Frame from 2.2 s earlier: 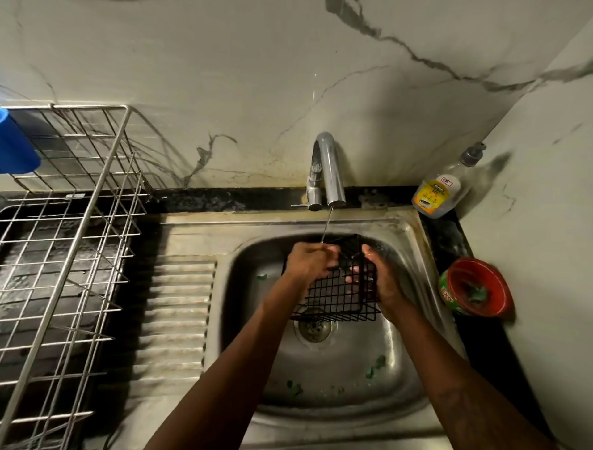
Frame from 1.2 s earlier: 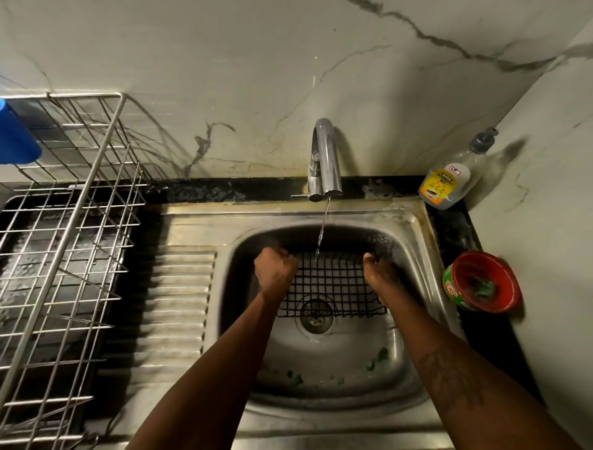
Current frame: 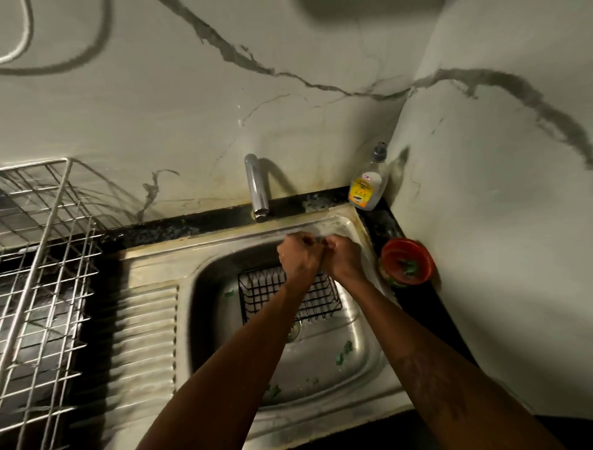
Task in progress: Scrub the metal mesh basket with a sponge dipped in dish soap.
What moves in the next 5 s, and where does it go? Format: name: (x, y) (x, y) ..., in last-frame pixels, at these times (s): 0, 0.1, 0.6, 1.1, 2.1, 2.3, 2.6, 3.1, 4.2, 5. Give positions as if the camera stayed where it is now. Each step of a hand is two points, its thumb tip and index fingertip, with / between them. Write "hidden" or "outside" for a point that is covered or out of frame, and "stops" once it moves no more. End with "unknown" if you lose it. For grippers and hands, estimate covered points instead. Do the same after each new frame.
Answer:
black wire mesh basket: (287, 293) (287, 293) (287, 293) (287, 293) (289, 295) (292, 293) (298, 295) (297, 297) (295, 298) (299, 296)
small green sponge scrap: (409, 267) (409, 267) hidden hidden (279, 267) (264, 264) (261, 276) (258, 279) (263, 268) (247, 282)
left hand: (314, 240)/(314, 239) (343, 237)/(342, 237) (391, 262)/(389, 257) (391, 267)/(389, 256) (237, 287)/(242, 287) (240, 290)/(245, 297) (241, 301)/(247, 298) (241, 306)/(243, 297) (246, 302)/(243, 294) (245, 303)/(242, 296)
right hand: (319, 247)/(320, 250) (344, 244)/(344, 246) (403, 260)/(409, 254) (382, 262)/(393, 258) (278, 268)/(279, 262) (263, 268)/(263, 256) (261, 275)/(258, 271) (266, 279)/(260, 275) (271, 270)/(260, 262) (250, 279)/(245, 276)

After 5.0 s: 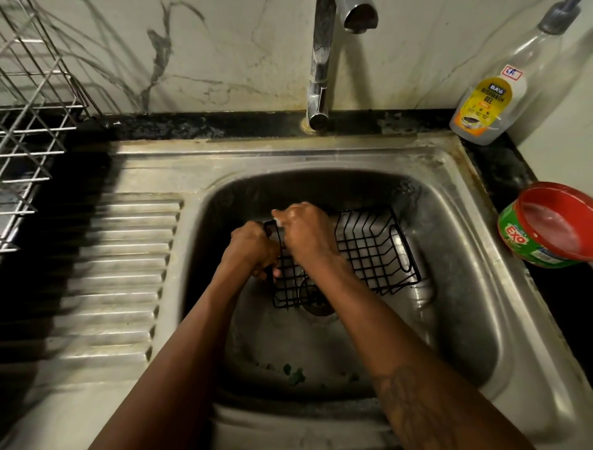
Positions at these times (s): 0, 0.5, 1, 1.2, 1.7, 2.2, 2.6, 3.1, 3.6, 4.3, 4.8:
small green sponge scrap: (278, 222) (369, 206) (355, 208) (375, 205) (290, 230) (280, 220) (289, 237) (291, 235) (311, 224) (330, 229) (353, 230)
left hand: (272, 250)/(268, 240) (272, 252)/(270, 238) (269, 246)/(272, 239) (271, 247)/(272, 236) (275, 250)/(281, 249) (279, 251)/(284, 251) (281, 250)/(284, 249) (281, 251)/(281, 237) (274, 251)/(274, 234) (276, 252)/(273, 232) (276, 252)/(277, 239)
right hand: (285, 216)/(277, 213) (363, 215)/(360, 208) (359, 217)/(355, 207) (374, 214)/(372, 208) (293, 231)/(296, 228) (274, 226)/(279, 224) (285, 239)/(287, 237) (291, 237)/(291, 234) (313, 227)/(314, 224) (335, 233)/(340, 229) (355, 232)/(359, 227)

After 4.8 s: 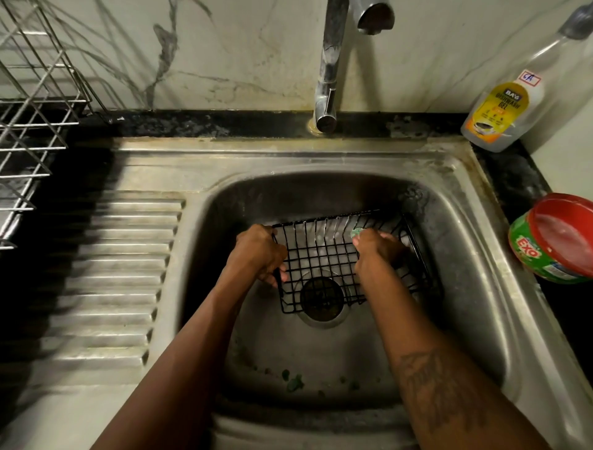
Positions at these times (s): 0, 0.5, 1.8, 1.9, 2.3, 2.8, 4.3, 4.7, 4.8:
black wire mesh basket: (347, 262) (345, 262) (339, 262) (339, 262) (349, 262) (333, 283) (338, 292) (352, 286) (345, 288)
small green sponge scrap: (357, 234) (363, 229) (365, 213) (347, 206) (292, 216) (318, 216) (323, 220) (294, 218) (327, 204)
left hand: (278, 255)/(280, 241) (279, 254)/(275, 245) (278, 258)/(277, 249) (278, 257)/(280, 249) (279, 258)/(281, 232) (297, 238)/(284, 244) (290, 256)/(287, 225) (289, 255)/(286, 232) (290, 256)/(285, 231)
right hand: (359, 236)/(363, 231) (367, 231)/(373, 225) (360, 222)/(365, 210) (336, 219)/(338, 207) (309, 223)/(304, 210) (331, 224)/(320, 213) (328, 228)/(318, 218) (314, 224)/(303, 214) (337, 218)/(327, 203)

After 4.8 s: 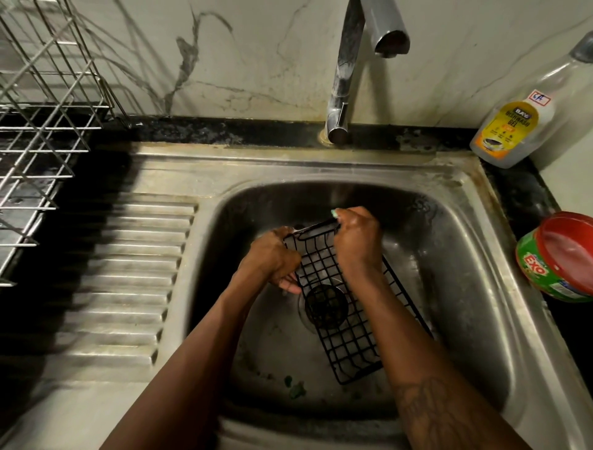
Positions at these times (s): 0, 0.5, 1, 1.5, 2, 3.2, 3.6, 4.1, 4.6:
black wire mesh basket: (350, 297) (359, 295) (359, 296) (351, 296) (360, 295) (363, 300) (359, 282) (359, 269) (359, 270)
small green sponge scrap: (335, 213) (313, 227) (327, 226) (338, 225) hidden (333, 239) (306, 235) (288, 231) (284, 227)
left hand: (297, 263)/(293, 238) (300, 267)/(296, 241) (300, 267)/(302, 238) (299, 268)/(303, 240) (302, 264)/(307, 246) (293, 251)/(298, 238) (297, 244)/(292, 252) (288, 256)/(292, 264) (287, 267)/(291, 264)
right hand: (344, 227)/(336, 212) (324, 235)/(318, 230) (306, 246)/(301, 248) (337, 230)/(339, 227) (299, 248)/(299, 244) (330, 247)/(337, 238) (308, 238)/(309, 231) (292, 232)/(286, 230) (287, 238)/(286, 242)

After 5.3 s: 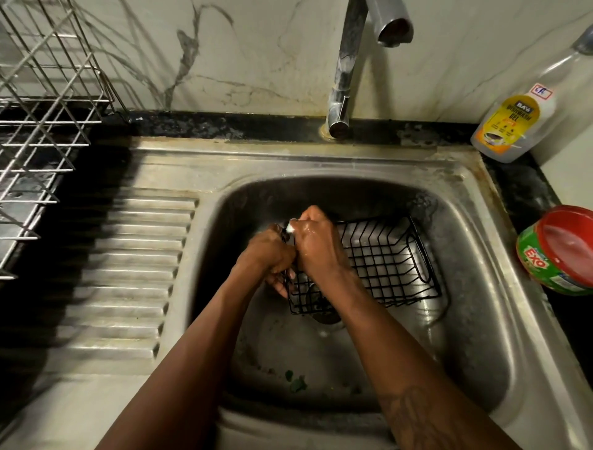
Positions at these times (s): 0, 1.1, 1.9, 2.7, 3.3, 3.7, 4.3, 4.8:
black wire mesh basket: (361, 265) (358, 265) (361, 264) (363, 264) (362, 264) (360, 269) (358, 271) (351, 282)
small green sponge scrap: (291, 226) (392, 219) hidden (312, 240) (319, 242) (320, 245) (336, 245) (344, 244)
left hand: (291, 261)/(289, 244) (282, 259)/(291, 242) (293, 258)/(293, 249) (291, 262)/(291, 227) (289, 260)/(292, 227) (284, 249)/(294, 236) (288, 251)/(303, 232) (312, 244)/(307, 246)
right hand: (297, 229)/(296, 233) (396, 228)/(395, 218) (299, 247)/(297, 248) (308, 246)/(307, 242) (317, 248)/(317, 244) (316, 249)/(318, 242) (334, 247)/(333, 244) (345, 245)/(343, 242)

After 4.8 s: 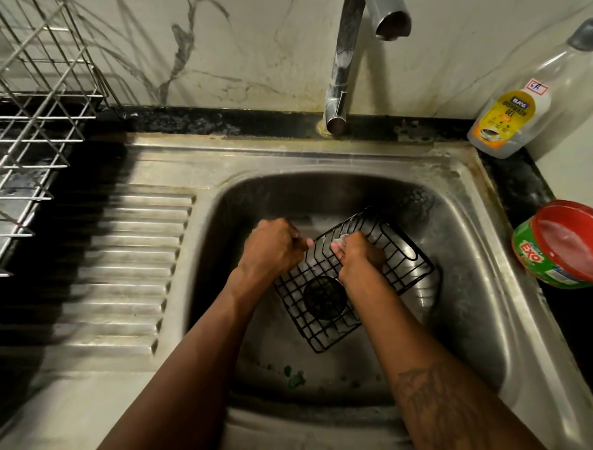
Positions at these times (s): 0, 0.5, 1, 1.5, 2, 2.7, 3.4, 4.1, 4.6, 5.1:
black wire mesh basket: (348, 278) (339, 282) (338, 284) (335, 286) (335, 296) (338, 291) (344, 291) (354, 289) (354, 290) (346, 286)
small green sponge scrap: (341, 240) (343, 231) (354, 226) (349, 207) (291, 225) (344, 209) (344, 208) (324, 228) (318, 230) (336, 210)
left hand: (310, 240)/(304, 243) (297, 255)/(314, 245) (298, 252)/(309, 252) (301, 254)/(310, 246) (292, 241)/(284, 246) (285, 249)/(289, 268) (292, 254)/(289, 271) (297, 254)/(293, 267) (297, 255)/(294, 265) (293, 250)/(292, 266)
right hand: (343, 241)/(341, 239) (340, 233)/(337, 230) (346, 225)/(348, 224) (349, 215)/(355, 202) (304, 228)/(296, 218) (347, 223)/(346, 208) (350, 222)/(349, 212) (331, 233)/(322, 234) (328, 229)/(322, 226) (331, 219)/(333, 213)

